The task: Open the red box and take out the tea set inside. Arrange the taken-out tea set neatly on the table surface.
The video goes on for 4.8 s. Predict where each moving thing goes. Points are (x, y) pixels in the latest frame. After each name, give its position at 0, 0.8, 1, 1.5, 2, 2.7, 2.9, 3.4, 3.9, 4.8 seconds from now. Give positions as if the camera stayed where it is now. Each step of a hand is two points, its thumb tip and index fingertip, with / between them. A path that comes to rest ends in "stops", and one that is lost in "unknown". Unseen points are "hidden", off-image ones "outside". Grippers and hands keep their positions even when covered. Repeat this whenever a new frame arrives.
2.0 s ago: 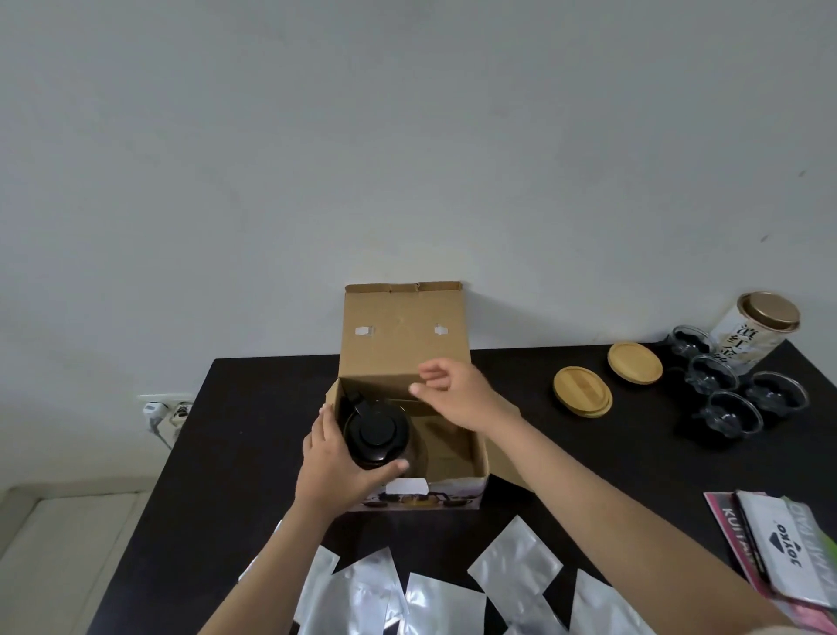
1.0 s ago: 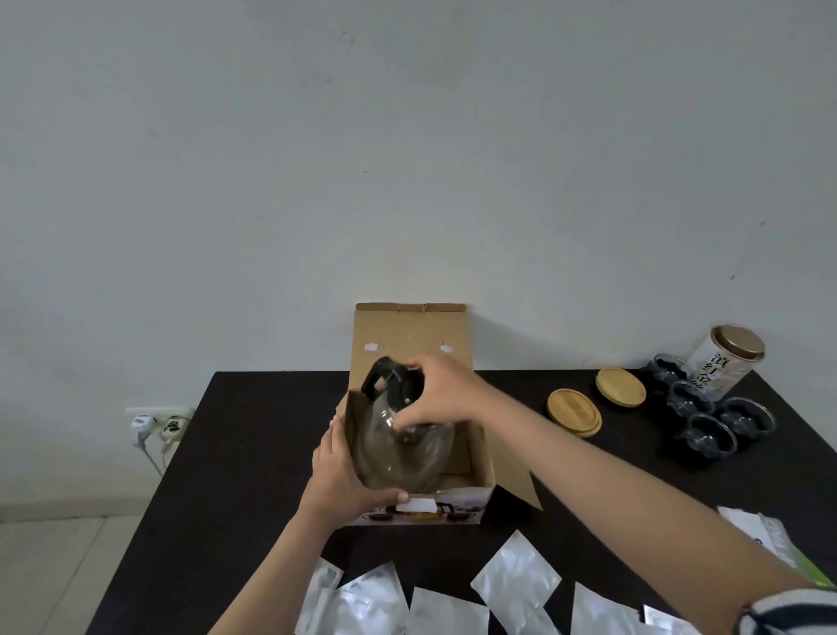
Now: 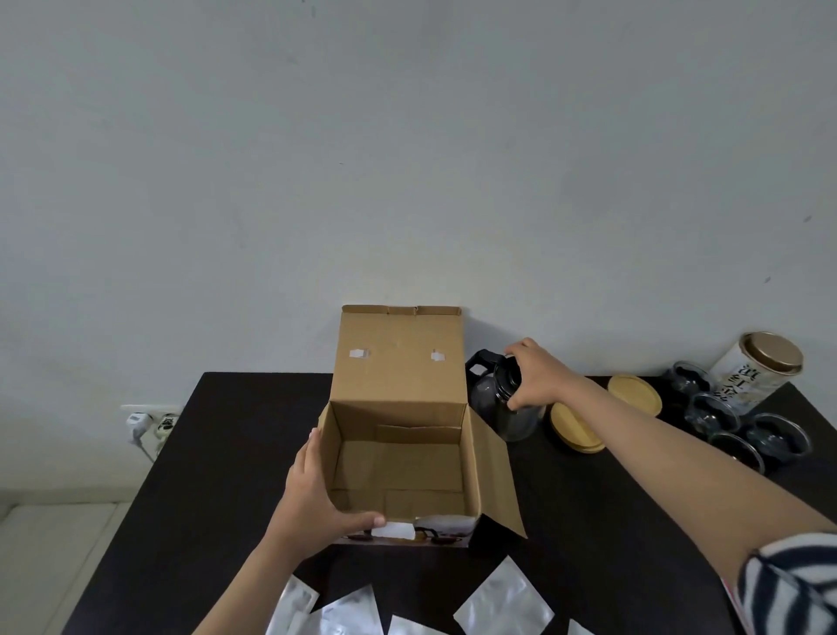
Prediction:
red cardboard box: (399, 465) (398, 471) (395, 475) (392, 478) (386, 487) (397, 471) (397, 471) (392, 485) (399, 496) (397, 491)
left hand: (388, 521)/(322, 420) (389, 520)/(321, 420) (386, 517)/(289, 435) (364, 506)/(268, 497) (387, 529)/(329, 458) (377, 535)/(344, 473) (381, 534)/(344, 471) (391, 552)/(332, 467) (349, 519)/(318, 466) (345, 532)/(347, 485)
right hand: (507, 408)/(507, 349) (496, 439)/(526, 410) (496, 498)/(533, 521) (493, 508)/(494, 502) (444, 503)/(463, 489) (431, 380)/(467, 371) (431, 388)/(460, 370) (423, 522)/(473, 402) (444, 536)/(450, 471) (419, 561)/(414, 524)

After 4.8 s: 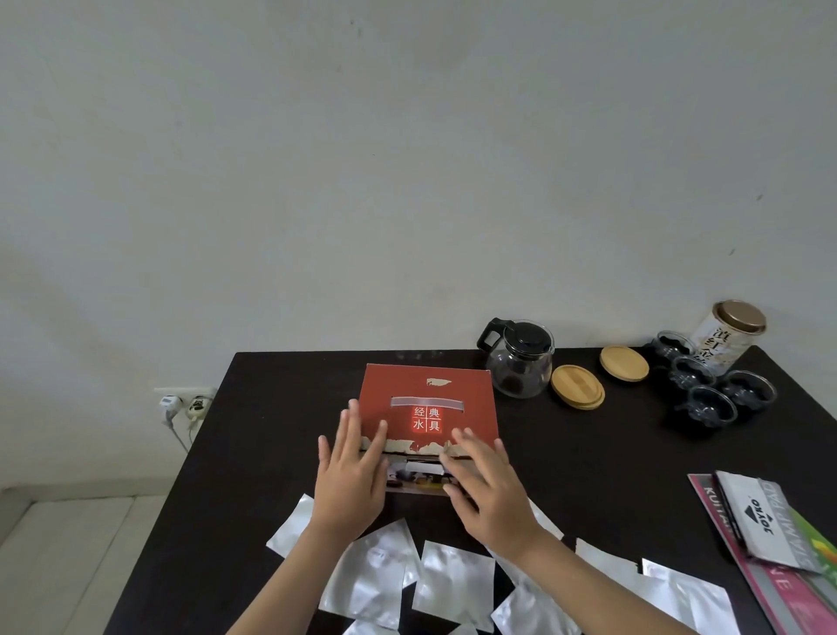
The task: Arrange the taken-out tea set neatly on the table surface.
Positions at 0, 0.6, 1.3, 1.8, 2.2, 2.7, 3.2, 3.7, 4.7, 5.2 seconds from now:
red cardboard box: (428, 427) (424, 427) (423, 421) (419, 374) (420, 348) stops
striped bamboo coaster: (577, 385) (577, 385) (577, 385) (577, 385) (577, 385) (577, 385) (581, 380) (580, 372) (650, 378) (650, 378)
left hand: (385, 462)/(382, 427) (410, 466)/(399, 434) (401, 458)/(399, 433) (399, 408)/(395, 381) (401, 376)/(397, 355) (456, 409)/(427, 366) (532, 433)/(484, 409) (533, 431)/(480, 413) stops
right hand: (450, 482)/(444, 452) (441, 476)/(437, 468) (437, 455)/(489, 407) (432, 394)/(481, 363) (432, 369)/(474, 339) (492, 407)/(513, 378) (572, 405)/(589, 375) (560, 392)/(581, 354) (603, 365)/(623, 342) (601, 372)/(618, 342)

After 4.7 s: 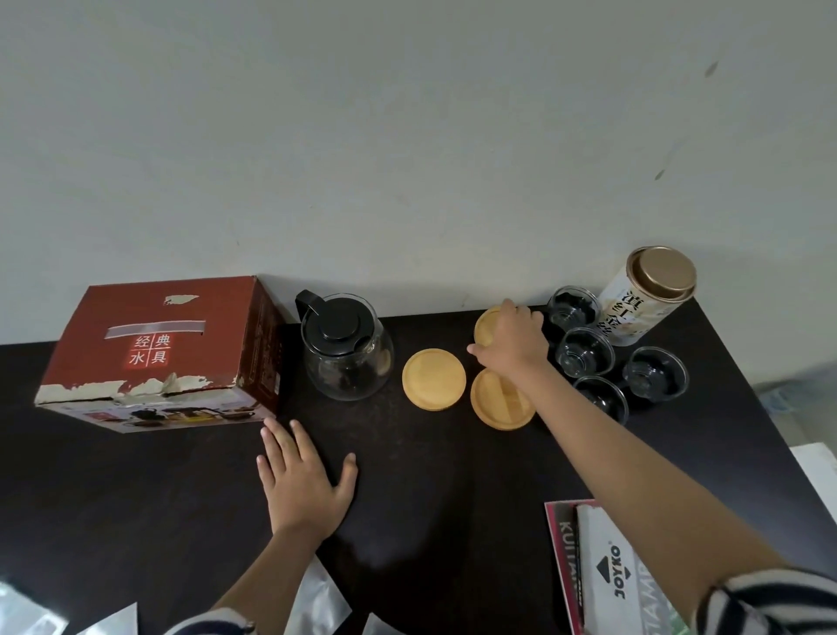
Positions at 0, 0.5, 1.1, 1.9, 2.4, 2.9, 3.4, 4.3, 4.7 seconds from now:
plain bamboo coaster: (498, 333) (497, 332) (467, 322) (428, 338) stops
glass cup with black handle: (572, 309) (572, 309) (572, 309) (572, 309) (572, 309) (572, 309) (567, 307) (429, 327) (434, 327)
right hand: (469, 347)/(504, 311) (471, 353)/(503, 306) (432, 344)/(475, 299) (409, 359)/(435, 325) (425, 380)/(443, 342) (519, 321)/(551, 293) (550, 324)/(584, 288) (411, 343)/(433, 298) (433, 352)/(457, 298)

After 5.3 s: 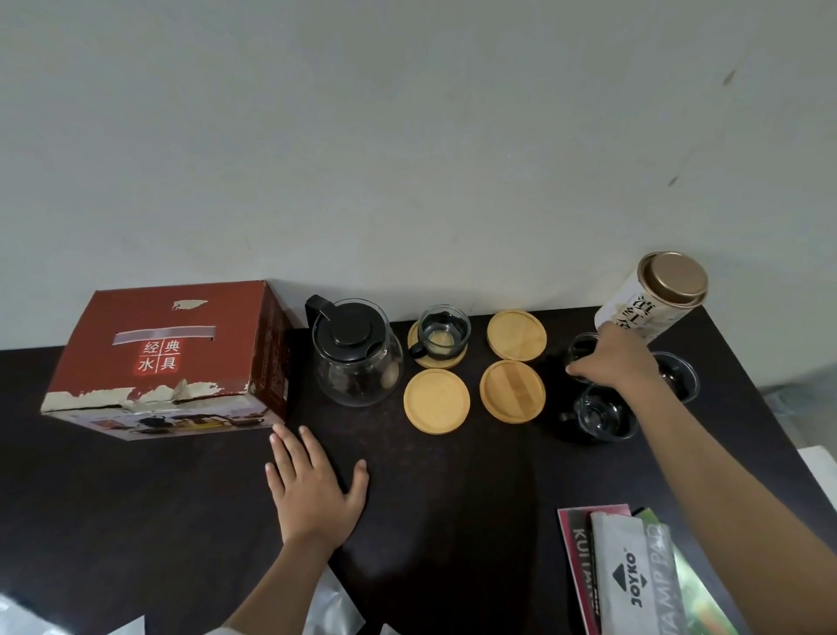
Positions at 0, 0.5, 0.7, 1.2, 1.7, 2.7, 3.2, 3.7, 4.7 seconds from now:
glass cup with black handle: (588, 355) (517, 318) (515, 318) (516, 320) (507, 328) stops
glass cup with black handle: (603, 412) (603, 412) (603, 412) (603, 412) (603, 412) (609, 416) (597, 412) (448, 397) (441, 396)
right hand: (569, 372)/(597, 348) (504, 337)/(529, 291) (497, 336)/(526, 292) (493, 347)/(566, 313) (476, 354)/(551, 316) (564, 415)/(652, 409) (564, 407)/(616, 408) (420, 413)/(468, 386) (611, 385)/(672, 409)

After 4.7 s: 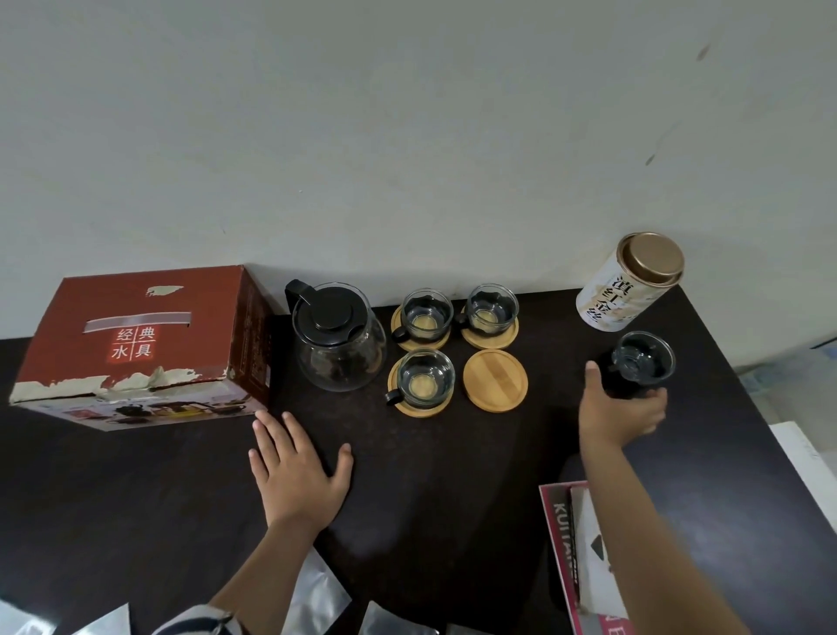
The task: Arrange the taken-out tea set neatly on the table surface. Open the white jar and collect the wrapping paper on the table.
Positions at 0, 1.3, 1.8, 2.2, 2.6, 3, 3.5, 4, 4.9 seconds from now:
glass cup with black handle: (640, 361) (499, 371) stops
white tea jar: (623, 288) (623, 288) (623, 288) (623, 288) (624, 292) (589, 288) (584, 294) (577, 292) (582, 299)
round gold jar lid: (653, 257) (653, 257) (653, 257) (653, 257) (660, 253) (630, 257) (654, 342) (579, 367) (585, 373)
left hand: (345, 445)/(285, 418) (345, 446)/(285, 419) (344, 446)/(283, 417) (391, 453)/(367, 425) (638, 345)/(594, 300) (658, 306)/(609, 265) (634, 305)/(594, 263) (614, 310)/(581, 268) (436, 539)/(393, 498)
right hand: (590, 364)/(649, 385) (465, 376)/(518, 370) (468, 381)/(536, 378) (552, 394)/(595, 373) (665, 286)/(690, 265) (631, 269)/(662, 237) (645, 357)/(683, 329) (571, 384)/(603, 346) (480, 590)/(514, 530)

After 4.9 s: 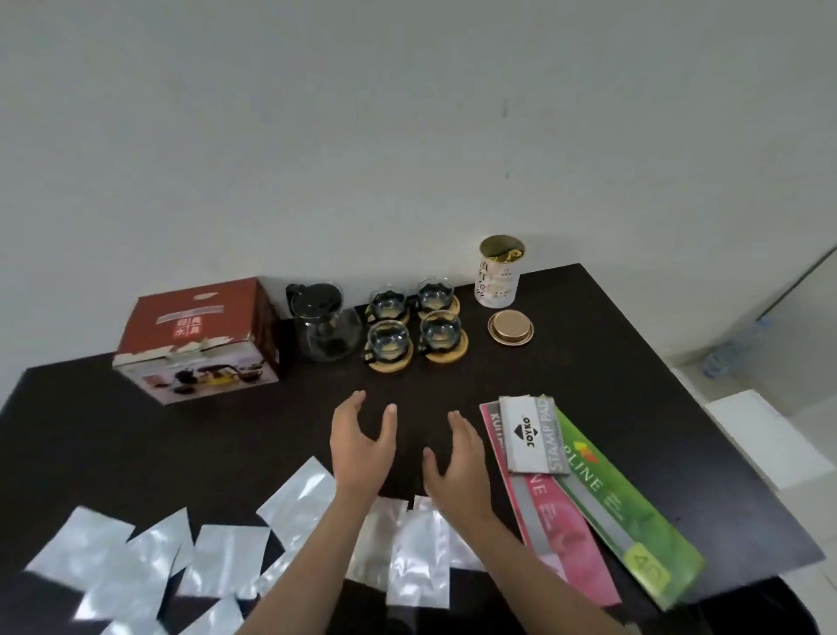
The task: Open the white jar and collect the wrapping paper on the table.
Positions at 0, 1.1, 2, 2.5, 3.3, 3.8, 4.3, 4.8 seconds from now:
silver foil pouch: (141, 563) (141, 563) (193, 519) (176, 519) (179, 520) hidden hidden hidden
silver foil pouch: (225, 560) (225, 560) (203, 548) (167, 547) (169, 544) (163, 529) (163, 529) (188, 529)
silver foil pouch: (297, 499) (297, 499) (297, 499) (279, 503) (258, 519) (263, 521) (285, 511) (292, 501)
silver foil pouch: (378, 541) (347, 534) hidden hidden hidden hidden hidden hidden
silver foil pouch: (460, 545) (374, 561) hidden hidden hidden hidden hidden hidden
silver foil pouch: (420, 559) (303, 600) (278, 596) (264, 581) (259, 586) (261, 577) (254, 591) (255, 590)
left hand: (390, 406)/(362, 391) (198, 569)/(156, 564) outside/(208, 556) (245, 611)/(194, 556) (169, 595)/(161, 560) outside/(165, 582) (203, 629)/(184, 576) (202, 626)/(175, 580)
right hand: (427, 449)/(449, 412) (297, 633)/(365, 537) (280, 571)/(350, 497) (266, 525)/(321, 470) (220, 610)/(286, 535) (222, 608)/(288, 524) (192, 549)/(208, 492) (216, 543)/(232, 511)

